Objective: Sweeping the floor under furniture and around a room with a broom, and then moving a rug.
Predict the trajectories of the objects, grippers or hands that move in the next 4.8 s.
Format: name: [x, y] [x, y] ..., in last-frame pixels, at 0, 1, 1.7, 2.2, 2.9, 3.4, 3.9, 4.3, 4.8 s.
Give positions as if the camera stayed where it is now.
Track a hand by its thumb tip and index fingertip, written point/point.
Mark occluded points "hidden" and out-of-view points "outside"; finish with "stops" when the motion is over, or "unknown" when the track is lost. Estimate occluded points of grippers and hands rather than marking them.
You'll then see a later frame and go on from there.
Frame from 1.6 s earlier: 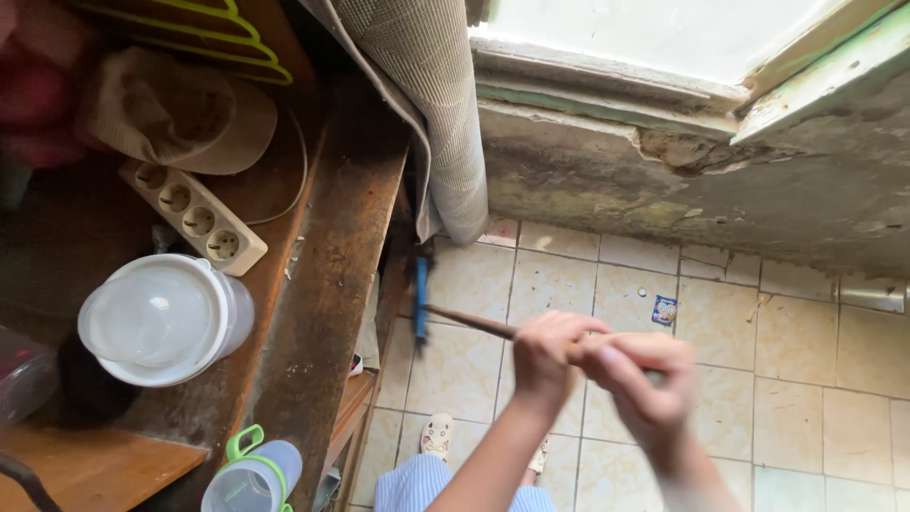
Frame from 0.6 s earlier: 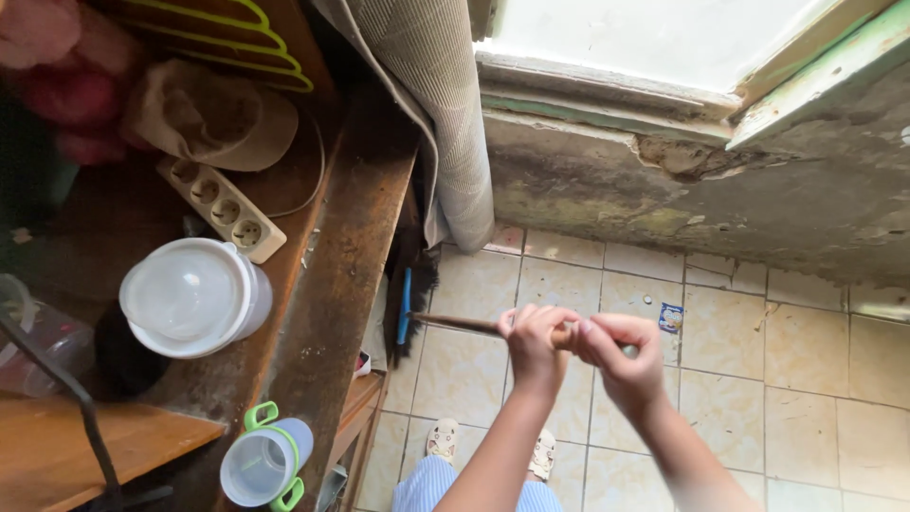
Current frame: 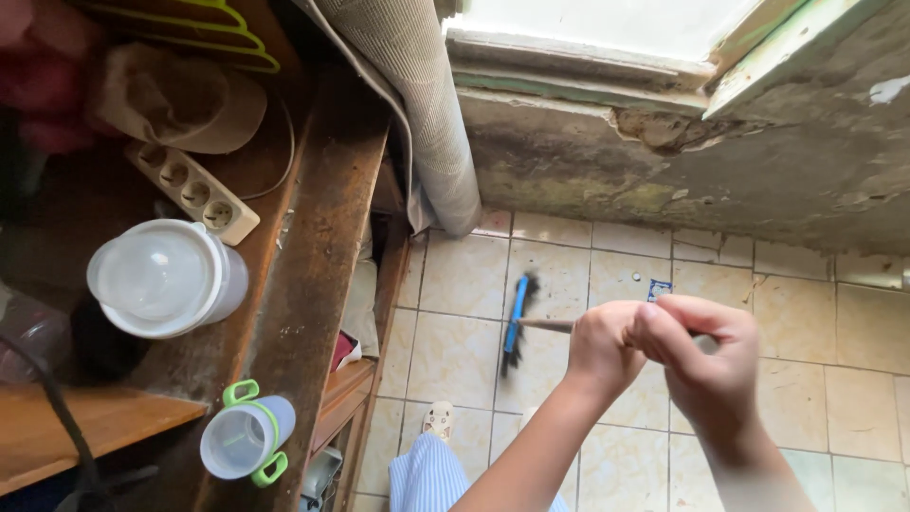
blue broom with wooden handle: [540, 324] [754, 323] [593, 211] [761, 156] [621, 184] [811, 241] outside [737, 202] [692, 228]
left hand: [648, 322]/[651, 330] [748, 362]/[764, 353] [672, 256]/[670, 254] [758, 218]/[752, 225] [683, 216]/[675, 220] [838, 293]/[827, 290] outside [819, 219]/[819, 204] [745, 241]/[736, 239]
right hand: [645, 313]/[647, 345] [705, 347]/[729, 369] [693, 245]/[695, 264] [714, 161]/[740, 180] [711, 195]/[713, 212] [861, 259]/[880, 280] outside [803, 221]/[814, 242] [767, 208]/[778, 226]

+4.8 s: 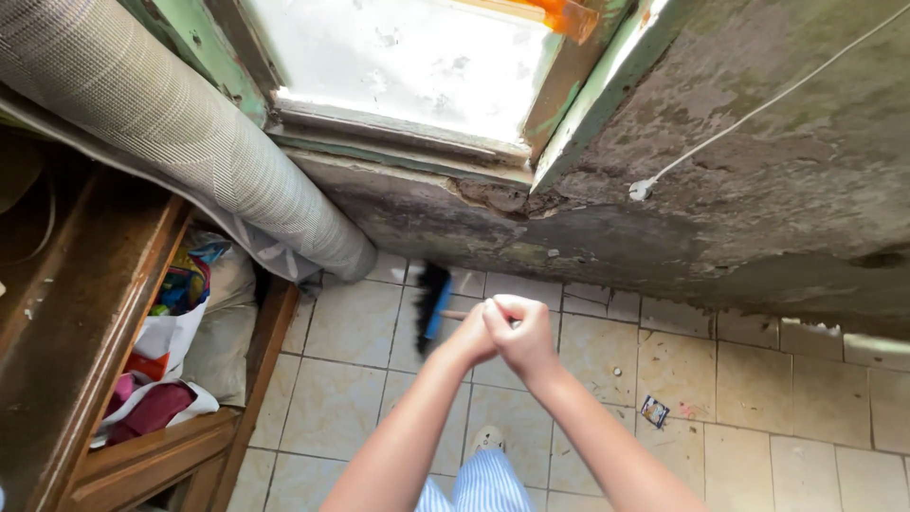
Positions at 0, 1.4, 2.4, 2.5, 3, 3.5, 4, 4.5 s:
blue broom with wooden handle: [451, 314] [569, 336] [394, 355] [354, 343] [295, 390] [168, 451] [264, 346] [240, 339]
left hand: [518, 325]/[516, 321] [630, 346]/[624, 340] [465, 302]/[461, 300] [421, 304]/[425, 289] [370, 340]/[372, 327] [248, 330]/[247, 321] [319, 306]/[315, 305] [287, 248]/[273, 234]
right hand: [488, 307]/[501, 323] [623, 323]/[634, 343] [397, 346]/[413, 363] [366, 350]/[377, 355] [318, 332]/[349, 354] [111, 358]/[164, 385] [283, 331]/[317, 331] [225, 240]/[268, 255]

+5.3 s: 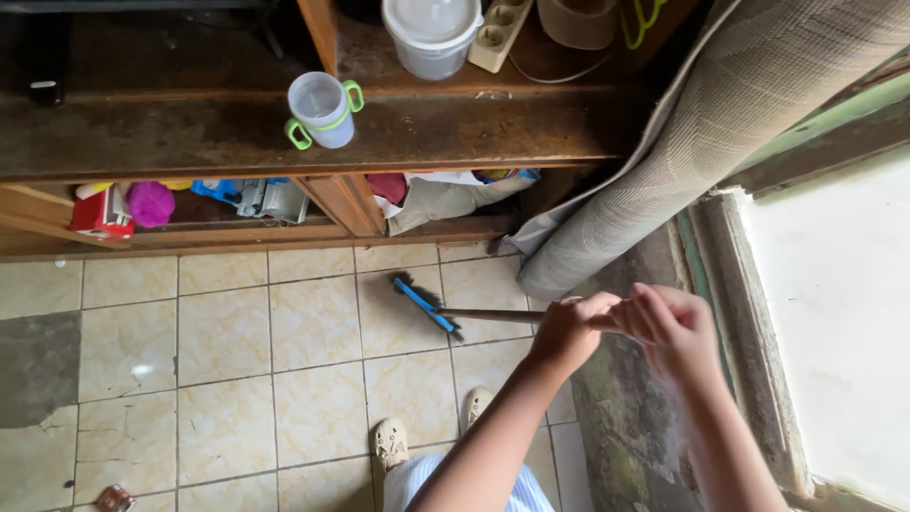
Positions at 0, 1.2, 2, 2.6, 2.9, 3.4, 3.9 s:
blue broom with wooden handle: [491, 314] [474, 296] [331, 310] [366, 299] [313, 299] [216, 337] [257, 346]
left hand: [606, 307]/[614, 302] [537, 314]/[543, 291] [410, 309]/[411, 292] [414, 302]/[422, 290] [359, 311]/[372, 300] [292, 313]/[298, 297] [287, 345]/[306, 300]
right hand: [637, 288]/[649, 330] [511, 302]/[510, 344] [396, 302]/[412, 337] [366, 286]/[368, 323] [304, 287]/[313, 319] [290, 294]/[302, 326] [168, 312]/[167, 306]

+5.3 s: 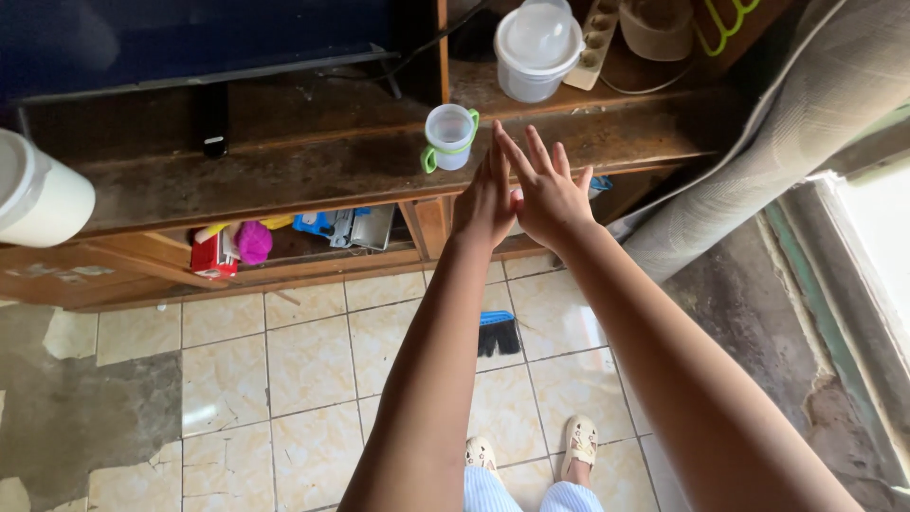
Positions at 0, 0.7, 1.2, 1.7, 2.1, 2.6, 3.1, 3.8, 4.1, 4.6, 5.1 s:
rolled grey woven rug: [789, 121] [789, 121] [789, 121] [789, 121] [789, 121] outside outside outside outside outside outside
left hand: [517, 187]/[497, 130] [553, 182]/[565, 114] [677, 117]/[714, 55] [870, 55]/outside outside outside outside outside outside outside outside
right hand: [517, 198]/[503, 131] [559, 209]/[577, 127] [656, 175]/[709, 94] [872, 92]/outside outside outside outside outside outside outside outside

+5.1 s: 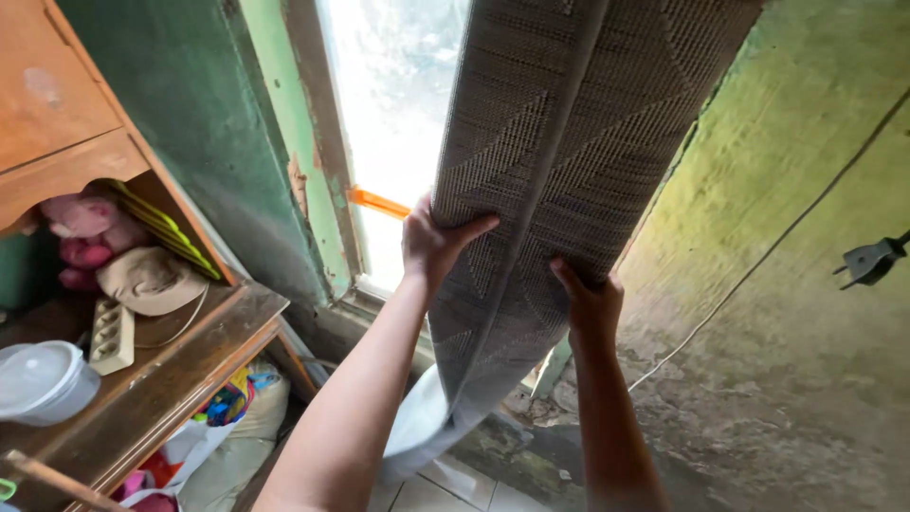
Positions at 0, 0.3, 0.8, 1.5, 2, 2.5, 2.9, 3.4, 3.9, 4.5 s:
rolled grey woven rug: [533, 235] [549, 236] [557, 244] [521, 236] [551, 218] [555, 218] [537, 222] [526, 229] [533, 236] [533, 236]
left hand: [493, 223]/[462, 198] [520, 224]/[476, 198] [521, 234]/[465, 186] [490, 218]/[450, 192] [534, 224]/[478, 213] [540, 225]/[483, 210] [538, 246]/[480, 206] [521, 257]/[459, 207] [475, 260]/[453, 203] [378, 272]/[364, 216]
right hand: [555, 263]/[568, 256] [579, 258]/[589, 251] [584, 265]/[627, 246] [559, 240]/[593, 228] [579, 236]/[612, 240] [588, 240]/[596, 247] [552, 244]/[594, 222] [510, 248]/[577, 224] [465, 259]/[502, 214] [372, 290]/[366, 232]

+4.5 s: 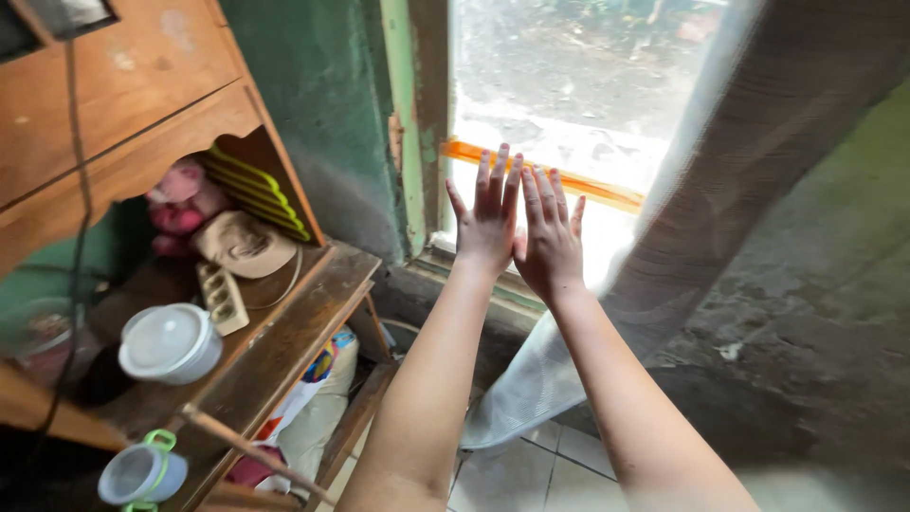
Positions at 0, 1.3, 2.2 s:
left hand: [520, 216]/[518, 157] [233, 421]/[145, 401] [217, 449]/[178, 392]
right hand: [522, 233]/[528, 172] [263, 420]/[200, 385] [217, 424]/[195, 379]

